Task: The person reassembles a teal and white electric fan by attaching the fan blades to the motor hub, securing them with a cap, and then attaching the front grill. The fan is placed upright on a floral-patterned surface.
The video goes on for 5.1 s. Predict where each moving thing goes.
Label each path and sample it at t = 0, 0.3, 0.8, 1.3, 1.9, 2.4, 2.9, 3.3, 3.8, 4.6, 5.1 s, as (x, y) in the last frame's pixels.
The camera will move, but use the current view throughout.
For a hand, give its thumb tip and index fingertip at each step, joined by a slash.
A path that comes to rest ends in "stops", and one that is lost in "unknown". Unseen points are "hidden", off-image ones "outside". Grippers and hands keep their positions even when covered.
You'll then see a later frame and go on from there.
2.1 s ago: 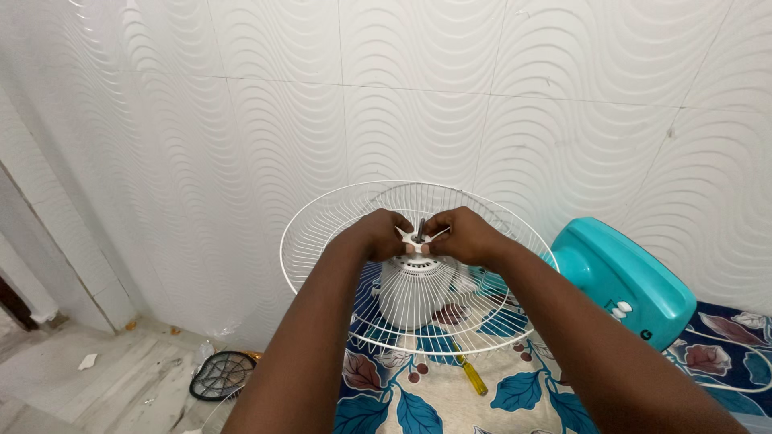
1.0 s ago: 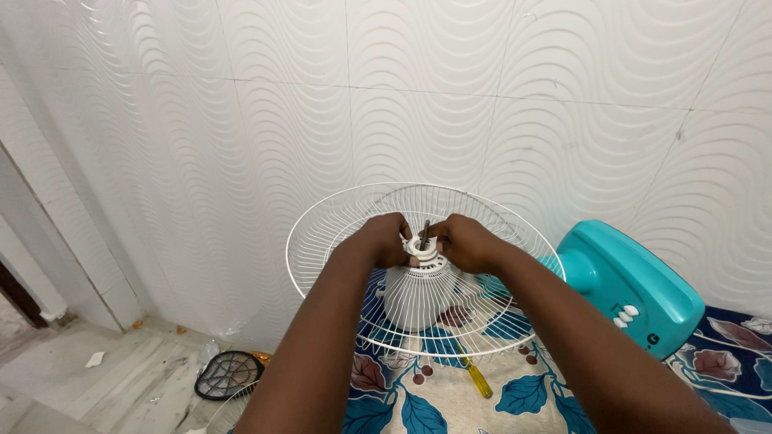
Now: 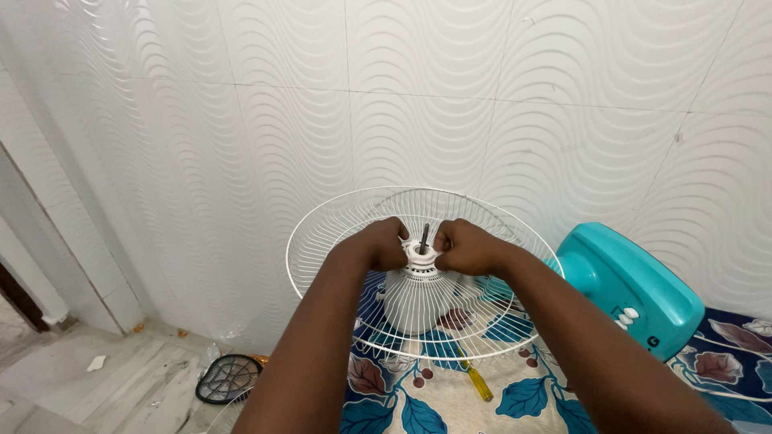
left hand: (398, 264)/(401, 237) (409, 272)/(403, 250) (408, 267)/(407, 244) (410, 274)/(405, 243) (411, 273)/(401, 245) (400, 265)/(406, 236) (402, 262)/(402, 246) (414, 275)/(399, 248) (421, 274)/(400, 244) (403, 265)/(404, 247) (410, 270)/(403, 250)
right hand: (442, 267)/(442, 253) (443, 270)/(426, 245) (436, 268)/(429, 247) (434, 272)/(434, 254) (437, 272)/(431, 237) (443, 270)/(426, 245) (439, 272)/(427, 242) (441, 274)/(436, 254) (444, 272)/(443, 260) (441, 274)/(428, 237) (441, 275)/(440, 268)

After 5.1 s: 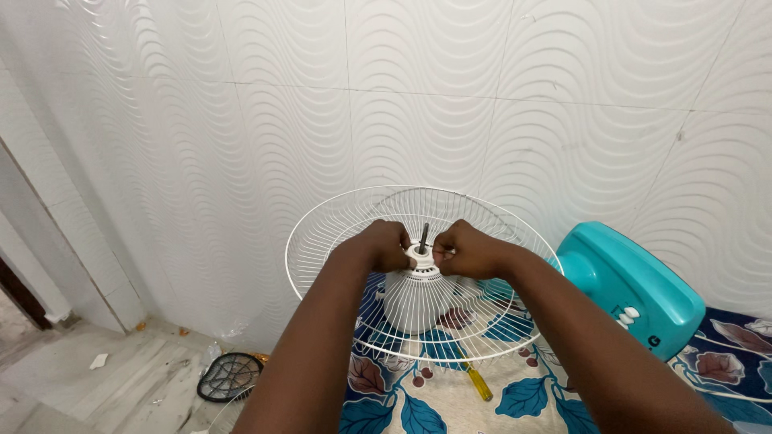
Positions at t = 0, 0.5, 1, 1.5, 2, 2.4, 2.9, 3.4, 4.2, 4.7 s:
left hand: (410, 270)/(404, 249) (409, 272)/(402, 248) (400, 266)/(411, 243) (395, 262)/(407, 245) (414, 262)/(392, 255) (406, 270)/(409, 245) (380, 267)/(419, 243) (428, 274)/(395, 246) (411, 273)/(413, 250) (406, 265)/(416, 252)
right hand: (442, 274)/(441, 267) (439, 275)/(436, 249) (446, 278)/(435, 262) (435, 276)/(421, 244) (439, 277)/(433, 251) (442, 278)/(438, 263) (444, 277)/(424, 241) (437, 278)/(422, 244) (441, 282)/(434, 256) (449, 282)/(436, 261)

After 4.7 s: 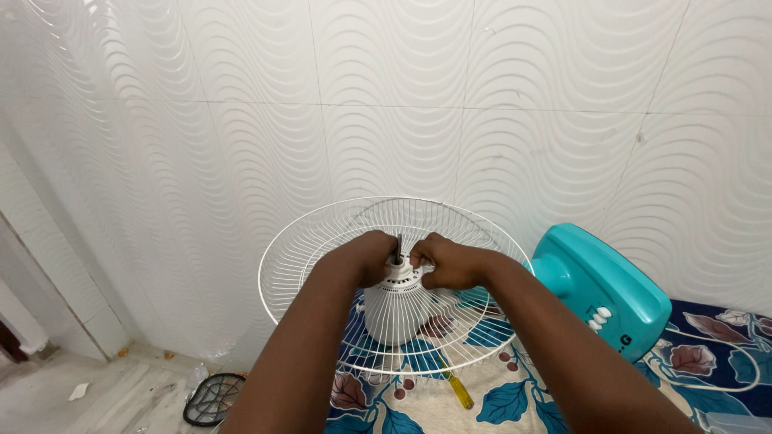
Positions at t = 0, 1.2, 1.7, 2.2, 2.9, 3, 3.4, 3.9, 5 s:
translucent three-blade fan propeller: hidden outside outside outside outside outside outside outside (770, 285)
left hand: (383, 273)/(393, 259) (553, 240)/(549, 230) (668, 301)/(653, 289) (725, 365)/(728, 356) outside/(761, 377) outside/(755, 377) outside/(747, 379) outside/(748, 382) (707, 252)/(664, 263)
right hand: (427, 287)/(414, 266) (563, 247)/(571, 251) (673, 302)/(682, 315) (747, 362)/(756, 374) outside outside outside outside outside

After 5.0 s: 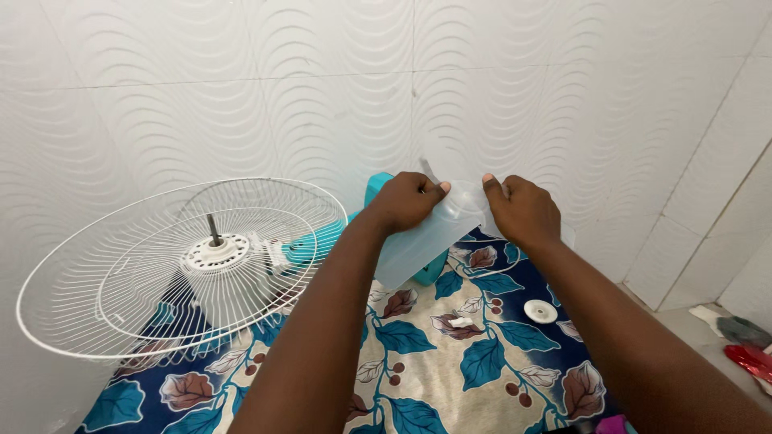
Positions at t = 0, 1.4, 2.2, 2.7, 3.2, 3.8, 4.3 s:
translucent three-blade fan propeller: (462, 200) (211, 219) (167, 228) (157, 229) (150, 224) stops
left hand: (448, 187)/(432, 203) (224, 204)/(215, 223) (183, 217)/(179, 231) (176, 216)/(180, 232) (171, 211)/(178, 229) (169, 209)/(167, 228) (166, 211)/(174, 232)
right hand: (486, 178)/(505, 211) (269, 198)/(296, 199) (224, 211)/(243, 198) (221, 212)/(232, 198) (214, 206)/(224, 197) (204, 203)/(216, 197) (209, 202)/(224, 206)

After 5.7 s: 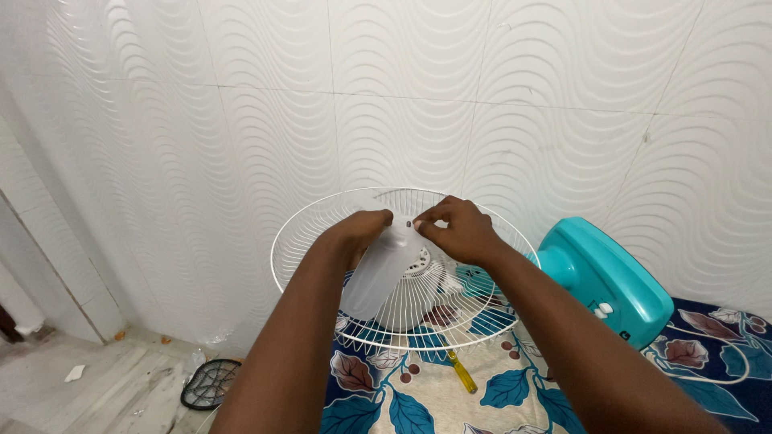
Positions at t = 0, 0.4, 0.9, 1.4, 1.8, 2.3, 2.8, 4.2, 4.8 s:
translucent three-blade fan propeller: (405, 231) (403, 230) (400, 235) (406, 232) (412, 237) (418, 235) (424, 242) (411, 227) (411, 227)
left hand: (390, 220)/(377, 230) (385, 223)/(376, 232) (386, 224)/(384, 240) (387, 222)/(362, 230) (412, 230)/(400, 223) (411, 235)/(407, 229) (437, 233)/(429, 230) (657, 318)/(648, 314) (747, 429)/(739, 413)
right hand: (417, 230)/(418, 225) (414, 228)/(416, 225) (410, 232)/(414, 226) (416, 220)/(422, 229) (426, 234)/(431, 233) (444, 235)/(446, 231) (469, 237)/(469, 234) (671, 329)/(679, 330) outside

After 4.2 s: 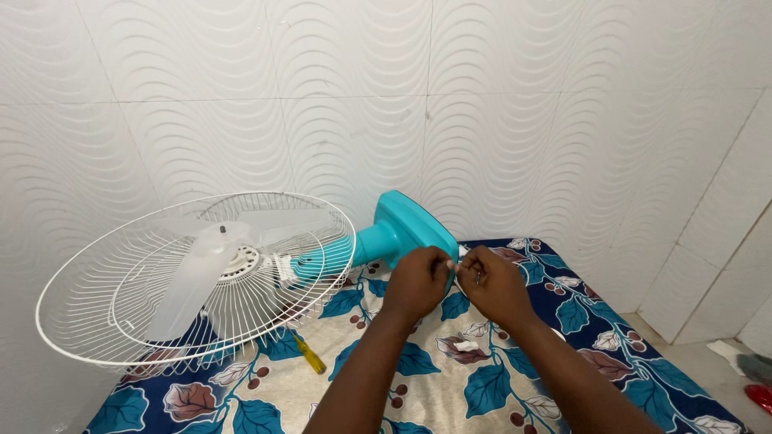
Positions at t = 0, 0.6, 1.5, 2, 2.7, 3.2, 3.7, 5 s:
round white blade cap: (556, 335) (556, 335) (541, 340) (534, 339) (497, 311) (426, 286) (398, 255) (209, 232)
left hand: (449, 264)/(445, 262) (519, 328)/(515, 318) (541, 348)/(519, 353) (528, 343)/(514, 343) (485, 306)/(481, 302) (418, 275)/(413, 272) (398, 261)/(390, 246) (198, 240)/(196, 233)
right hand: (460, 269)/(466, 268) (547, 307)/(553, 304) (545, 331)/(545, 329) (539, 334)/(536, 330) (504, 305)/(502, 304) (437, 281)/(437, 280) (406, 248)/(403, 246) (228, 240)/(235, 229)

